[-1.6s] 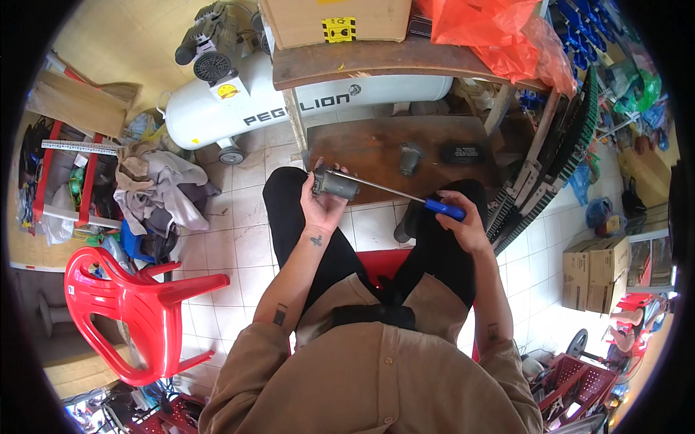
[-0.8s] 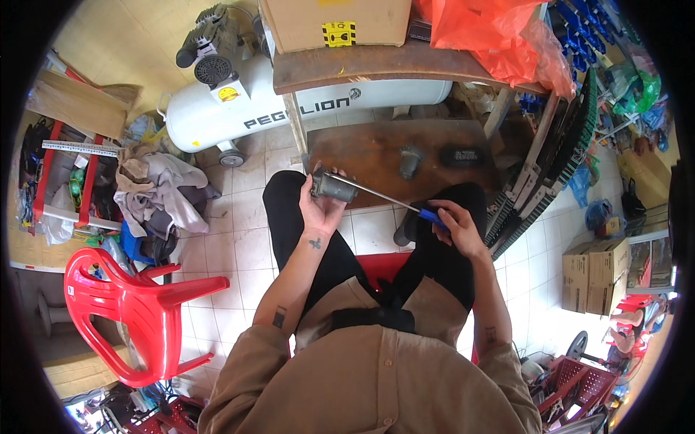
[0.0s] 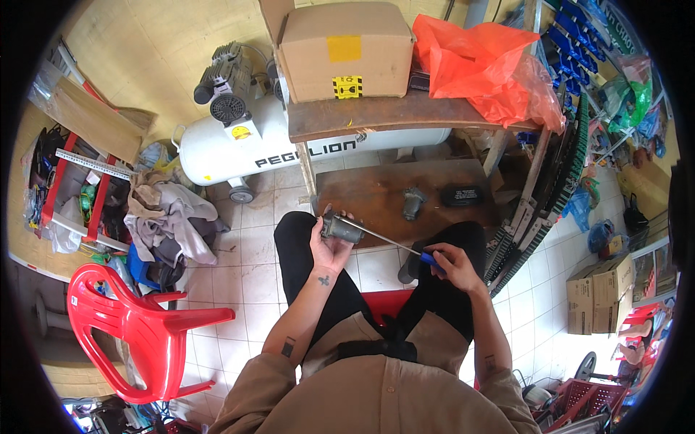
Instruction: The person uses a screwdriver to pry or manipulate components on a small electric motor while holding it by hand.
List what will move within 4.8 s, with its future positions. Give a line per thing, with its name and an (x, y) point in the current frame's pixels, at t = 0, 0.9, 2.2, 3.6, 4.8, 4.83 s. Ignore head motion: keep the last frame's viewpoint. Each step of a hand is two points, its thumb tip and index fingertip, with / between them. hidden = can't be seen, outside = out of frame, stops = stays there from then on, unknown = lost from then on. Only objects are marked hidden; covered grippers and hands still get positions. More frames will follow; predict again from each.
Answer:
long blue-handled screwdriver: (397, 244) (397, 243) (398, 243) (394, 246) (342, 202) (340, 202)
left hand: (320, 218)/(331, 206) (320, 217)/(330, 206) (342, 219)/(334, 205) (340, 218)/(332, 205) (343, 217)/(344, 210) (344, 217)/(345, 210)
right hand: (435, 254)/(426, 251) (430, 261)/(428, 250) (423, 262)/(427, 251) (417, 267)/(419, 256) (356, 225)/(360, 218) (356, 225)/(360, 217)

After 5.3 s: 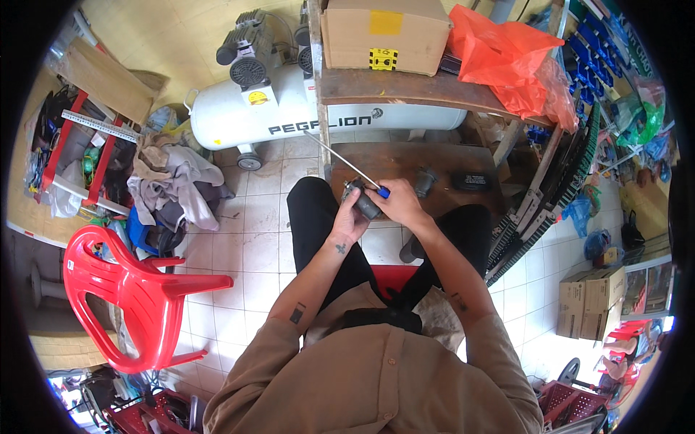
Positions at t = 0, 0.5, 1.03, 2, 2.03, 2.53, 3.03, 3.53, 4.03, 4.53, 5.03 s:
small grey electric motor: (363, 201) (362, 199) (356, 199) (357, 200) (357, 200) (359, 197) (354, 197) (352, 187) stops
long blue-handled screwdriver: (356, 170) (363, 166) (379, 174) (397, 186) (397, 188) (408, 224) (415, 221) (404, 222) (398, 224) stops
left hand: (351, 187)/(365, 183) (340, 189)/(358, 178) (334, 193)/(350, 180) (332, 188)/(355, 182) (333, 187)/(355, 183) (338, 181)/(358, 179) (330, 185)/(356, 177) (333, 177)/(355, 170) (339, 178)/(358, 175) (338, 178)/(358, 174) (351, 181)/(355, 172)
right hand: (368, 193)/(371, 188) (368, 191)/(370, 187) (391, 192)/(398, 193) (402, 210)/(411, 199) (405, 215)/(412, 203) (426, 259)/(423, 244) (434, 253)/(437, 238) (423, 252)/(424, 240) (417, 253)/(417, 241) (412, 257)/(411, 245) (416, 257)/(417, 245)

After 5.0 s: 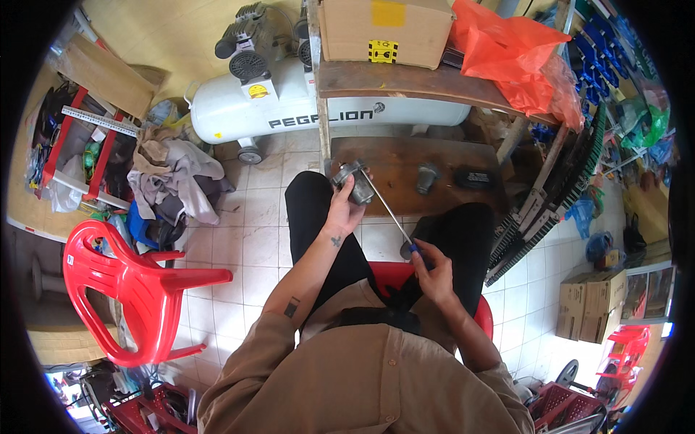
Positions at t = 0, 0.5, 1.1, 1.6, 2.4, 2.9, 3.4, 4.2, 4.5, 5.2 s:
long blue-handled screwdriver: (396, 222) (414, 213) (415, 218) (420, 218) (415, 219) (418, 217) stops
right hand: (415, 255)/(417, 242) (446, 236)/(443, 223) (448, 237)/(436, 254) (454, 235)/(440, 251) (443, 239)/(436, 255) (441, 241)/(447, 233) (450, 240)/(455, 230) (452, 239)/(456, 221) (452, 239)/(458, 220) (456, 234)/(458, 217)

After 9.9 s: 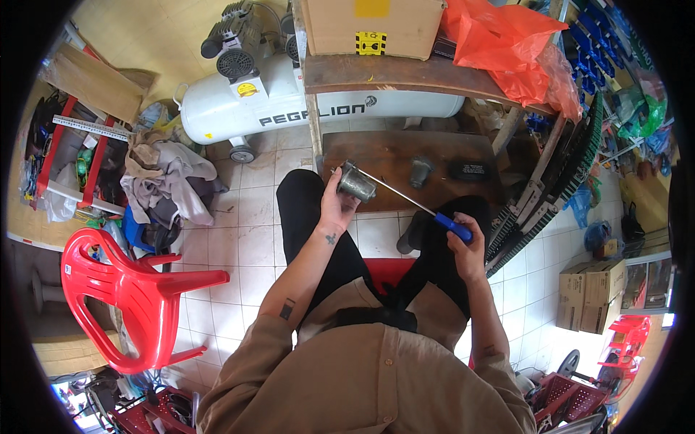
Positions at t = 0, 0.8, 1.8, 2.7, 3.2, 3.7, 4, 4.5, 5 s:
right hand: (455, 227)/(456, 211) (455, 224)/(444, 219) (455, 224)/(442, 221) (450, 228)/(451, 212) (454, 226)/(447, 215) (453, 226)/(451, 214) (454, 225)/(443, 221) stops

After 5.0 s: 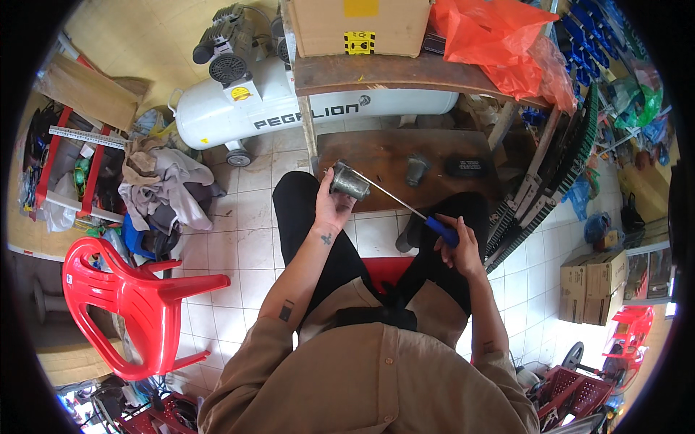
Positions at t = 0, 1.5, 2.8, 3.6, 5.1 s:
long blue-handled screwdriver: (409, 207) (410, 209) (408, 207) (362, 148) (359, 170)
right hand: (450, 224)/(440, 217) (441, 231)/(436, 219) (438, 233)/(427, 232) (366, 178)/(371, 181) (374, 186)/(380, 186)

